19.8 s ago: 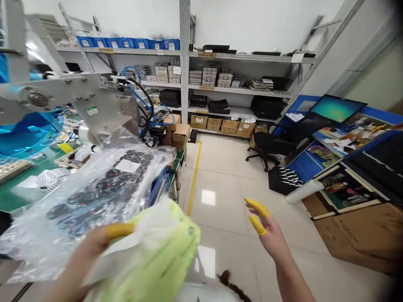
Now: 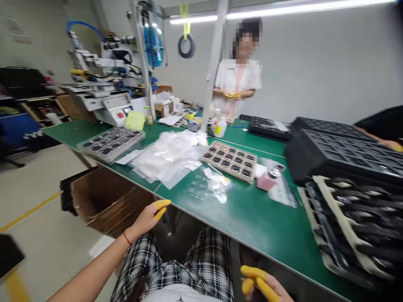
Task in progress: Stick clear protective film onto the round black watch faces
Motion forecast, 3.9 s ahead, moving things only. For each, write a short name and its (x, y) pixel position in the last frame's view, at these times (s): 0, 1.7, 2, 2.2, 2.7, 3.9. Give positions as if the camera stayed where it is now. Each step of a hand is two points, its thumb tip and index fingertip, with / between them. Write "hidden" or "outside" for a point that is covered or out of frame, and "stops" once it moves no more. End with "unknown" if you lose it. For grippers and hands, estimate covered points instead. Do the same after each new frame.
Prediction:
left hand: (165, 208)/(171, 202) (169, 173)/(166, 159) unknown

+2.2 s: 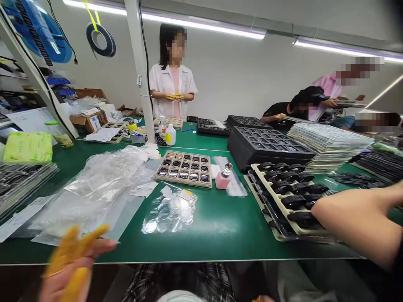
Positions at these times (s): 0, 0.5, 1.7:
clear sheet of round protective films: (170, 211) (170, 211) (180, 203)

